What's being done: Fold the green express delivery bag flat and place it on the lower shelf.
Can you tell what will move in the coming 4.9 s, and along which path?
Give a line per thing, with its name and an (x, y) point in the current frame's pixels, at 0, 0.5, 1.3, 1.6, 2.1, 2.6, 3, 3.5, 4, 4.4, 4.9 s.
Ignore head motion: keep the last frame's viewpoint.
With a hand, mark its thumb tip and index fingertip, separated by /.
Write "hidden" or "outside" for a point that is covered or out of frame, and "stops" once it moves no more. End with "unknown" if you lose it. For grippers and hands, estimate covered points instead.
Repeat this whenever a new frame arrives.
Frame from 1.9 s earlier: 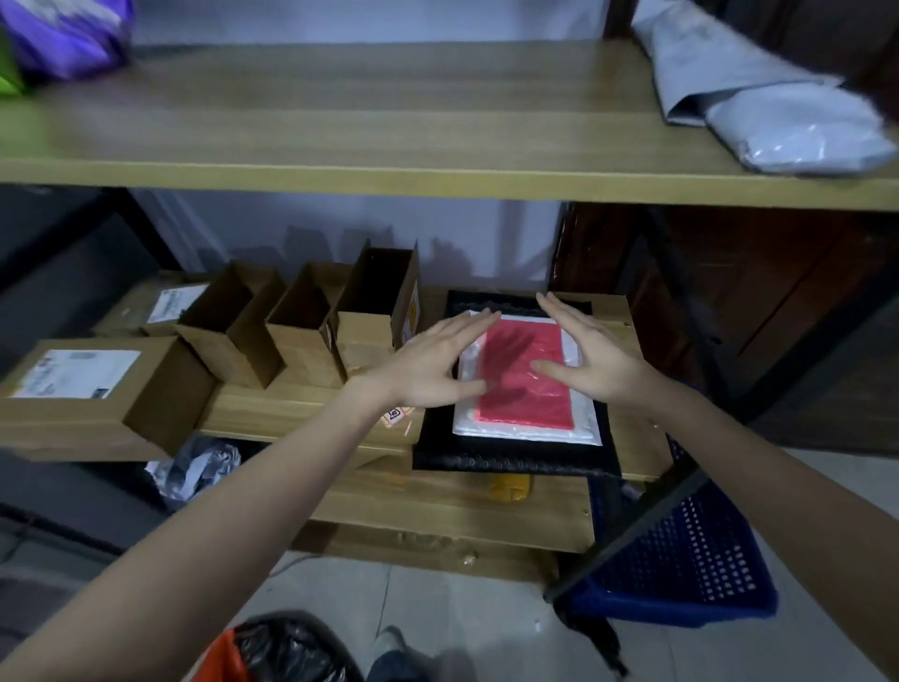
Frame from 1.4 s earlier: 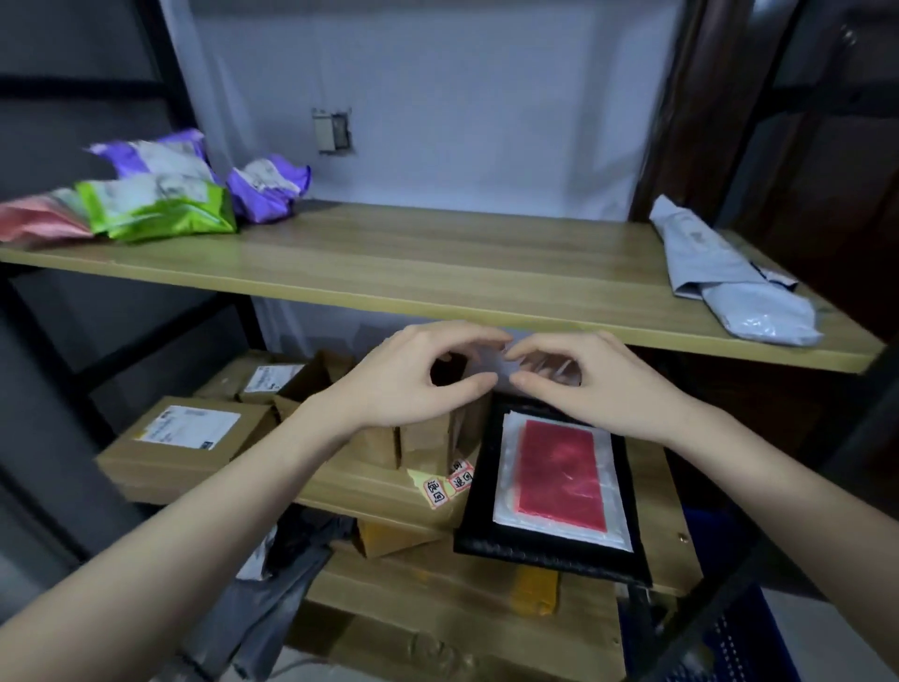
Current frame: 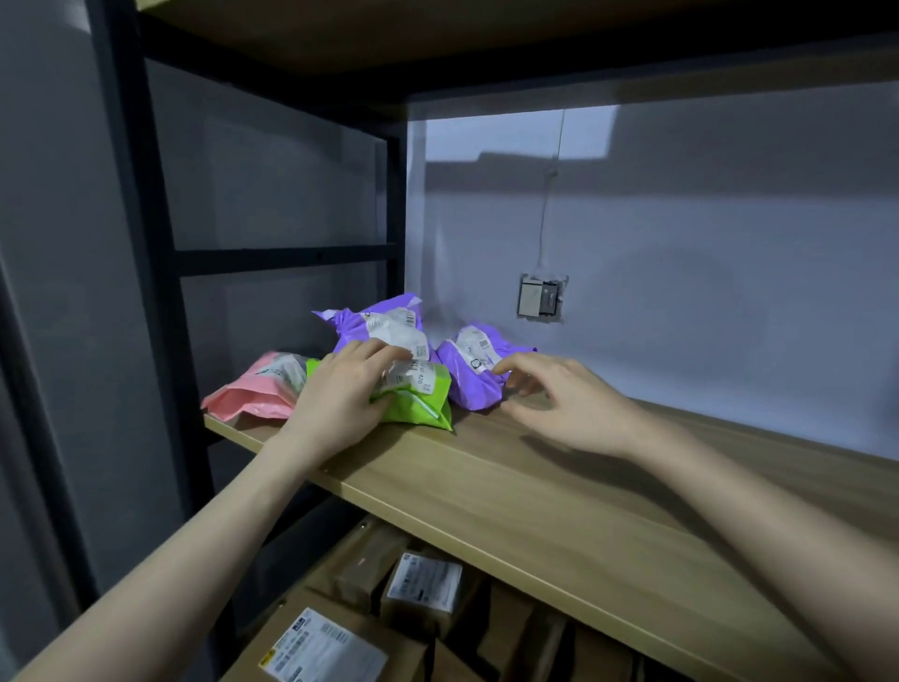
green express delivery bag: (396, 391) (508, 387) (808, 463) (891, 535) outside outside outside (891, 606) stops
left hand: (387, 392)/(409, 355) (512, 357)/(505, 354) (804, 398)/(801, 398) (886, 415)/(856, 455) (867, 464)/(872, 462) (880, 544)/(844, 484) (861, 546)/(828, 489) (859, 547)/(820, 493) (859, 552)/(821, 495) stops
right hand: (506, 401)/(490, 376) (601, 381)/(598, 362) outside outside outside outside/(852, 494) (888, 568)/(844, 499) (881, 566)/(837, 503) stops

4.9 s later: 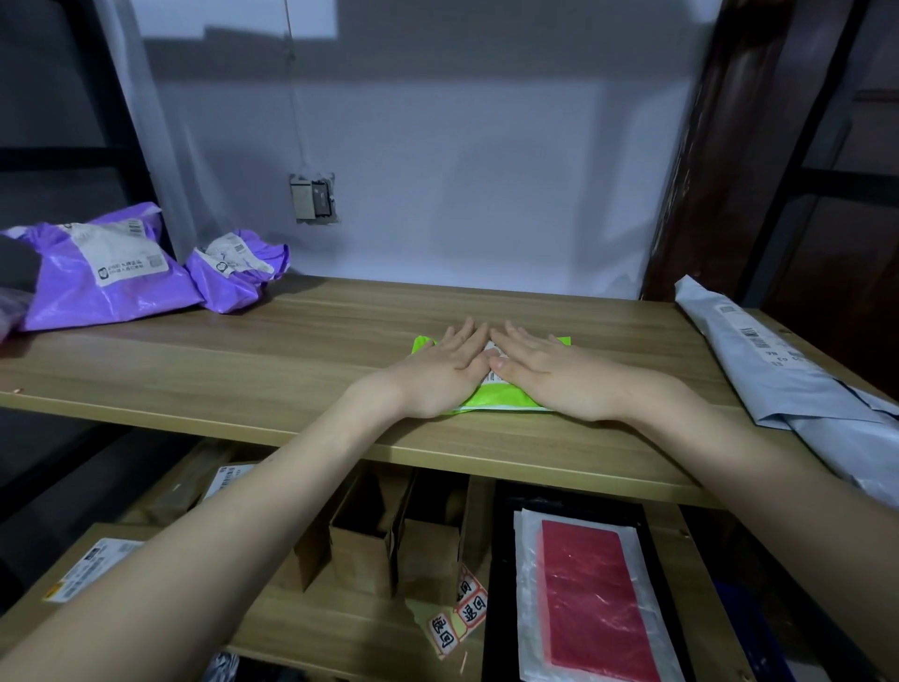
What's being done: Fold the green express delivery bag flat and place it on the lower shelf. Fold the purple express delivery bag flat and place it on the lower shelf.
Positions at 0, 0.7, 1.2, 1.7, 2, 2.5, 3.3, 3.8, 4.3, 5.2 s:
green express delivery bag: (492, 382) (491, 376) (575, 423) (674, 665) (616, 648) (594, 588) stops
left hand: (489, 351)/(485, 322) (453, 332)/(413, 306) (513, 323)/(483, 260) (607, 626)/(609, 562) (569, 577)/(549, 543) (581, 620)/(573, 556) (586, 630)/(567, 568) (581, 628)/(573, 534) (562, 616)/(558, 519) (259, 363)/(268, 322)
right hand: (490, 359)/(488, 325) (518, 355)/(506, 319) (601, 427)/(584, 358) (722, 679)/(687, 627) outside/(633, 613) (613, 619)/(622, 572) (591, 628)/(592, 574) (604, 624)/(601, 546) (627, 612)/(609, 526) (368, 339)/(361, 293)

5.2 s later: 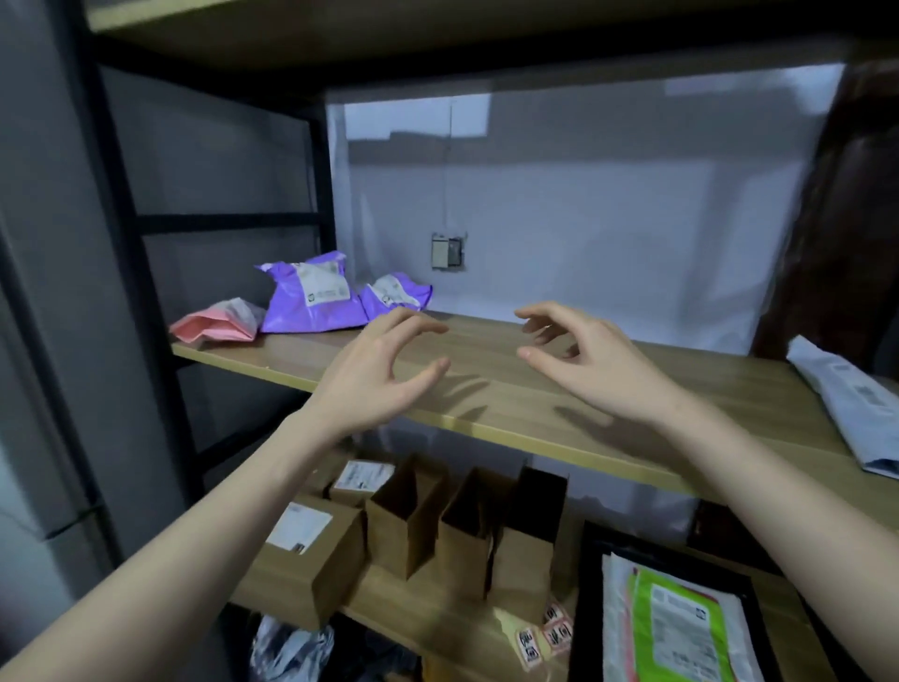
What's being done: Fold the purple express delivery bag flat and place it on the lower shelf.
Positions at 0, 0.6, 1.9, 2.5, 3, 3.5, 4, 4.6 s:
small purple express delivery bag: (395, 295) (399, 299) (624, 315) (675, 397) (664, 425) (655, 440) stops
left hand: (445, 357)/(446, 334) (388, 305)/(398, 284) (570, 276)/(585, 288) (618, 344)/(598, 342) (658, 359)/(658, 359) (657, 393)/(650, 374) (662, 396)/(664, 385) (662, 395)/(662, 385)
right hand: (516, 350)/(512, 320) (438, 304)/(437, 283) (662, 273)/(675, 292) (747, 377)/(754, 349) (696, 359)/(695, 349) (685, 414)/(672, 383) (678, 415)/(666, 390) (674, 415)/(661, 390)

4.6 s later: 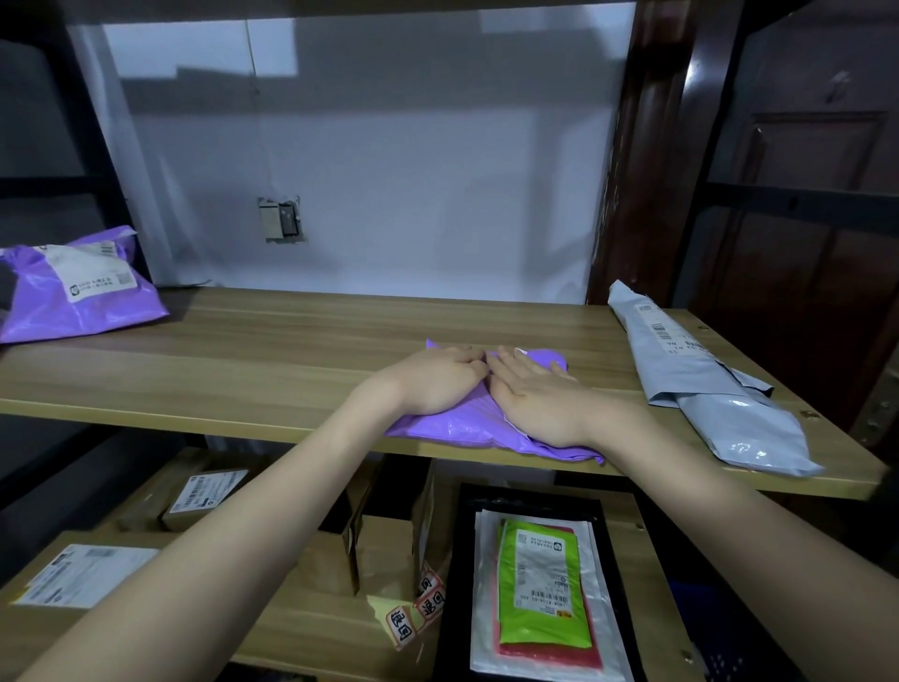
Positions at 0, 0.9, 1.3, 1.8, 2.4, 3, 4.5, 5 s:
small purple express delivery bag: (489, 408) (499, 400) (500, 408) (481, 375) (528, 594) (544, 574) (538, 568) (538, 568)
left hand: (482, 357)/(488, 346) (526, 460)/(505, 371) (469, 423)/(452, 395) (383, 342)/(380, 340) (478, 562)/(465, 567) (516, 586)/(479, 538) (506, 570)/(501, 527) (439, 552)/(454, 485)
right hand: (495, 376)/(489, 350) (521, 368)/(513, 340) (570, 382)/(543, 371) (621, 410)/(564, 414) (567, 635)/(555, 602) (595, 614)/(596, 574) (553, 572)/(548, 535) (516, 534)/(496, 491)

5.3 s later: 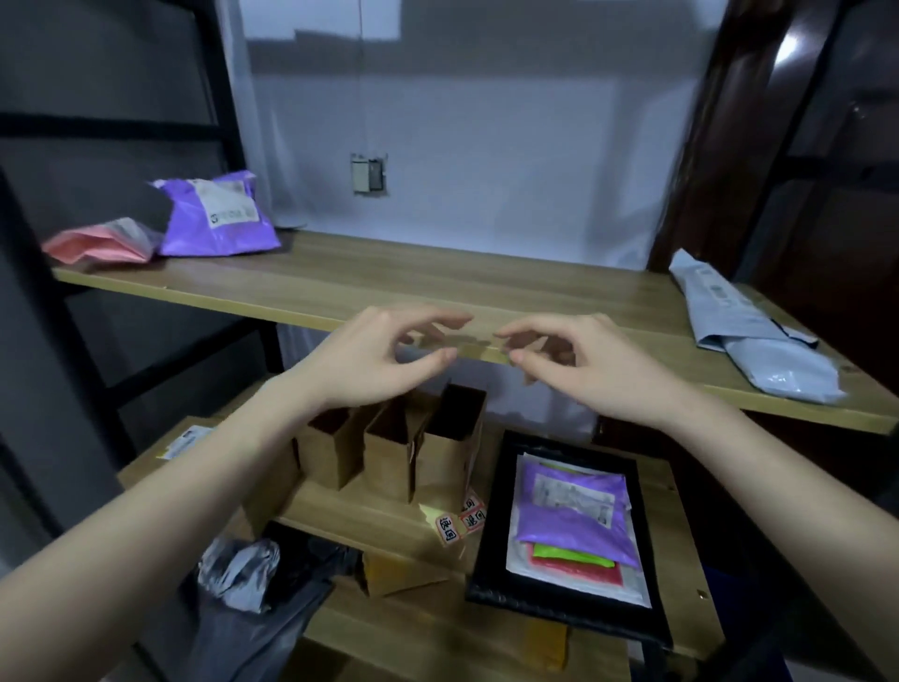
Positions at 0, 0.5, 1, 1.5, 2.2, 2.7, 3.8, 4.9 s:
large purple express delivery bag: (216, 217) (216, 217) (216, 217) (219, 218) (347, 184) (534, 248) (542, 322) (541, 324)
left hand: (455, 350)/(473, 318) (321, 224)/(332, 205) (228, 226)/(228, 195) (238, 226)/(240, 194) (339, 199)/(310, 124) (514, 189)/(467, 152) (535, 293)/(539, 277) (531, 309)/(535, 292)
right hand: (510, 355)/(491, 339) (382, 219)/(366, 194) (287, 222)/(279, 199) (269, 240)/(267, 222) (419, 184)/(401, 163) (634, 176)/(613, 150) (545, 296)/(541, 279) (544, 304)/(535, 286)

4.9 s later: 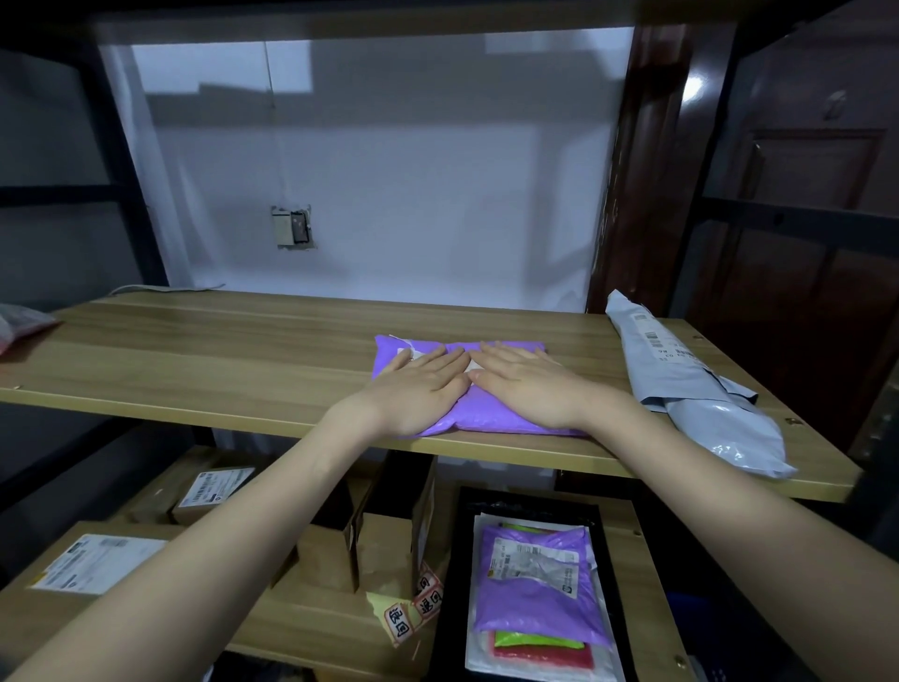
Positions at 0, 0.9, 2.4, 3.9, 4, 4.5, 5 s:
large purple express delivery bag: (473, 388) (471, 388) (531, 664) (530, 585) stops
left hand: (459, 376)/(465, 352) (467, 389)/(468, 364) (499, 529)/(498, 449) (525, 572)/(520, 540) (524, 574)/(520, 541) (526, 575)/(519, 543) (512, 573)/(512, 516)
right hand: (472, 370)/(464, 346) (475, 382)/(470, 354) (551, 544)/(535, 453) (534, 571)/(538, 542) (533, 570)/(537, 541) (532, 572)/(536, 541) (524, 575)/(528, 521)

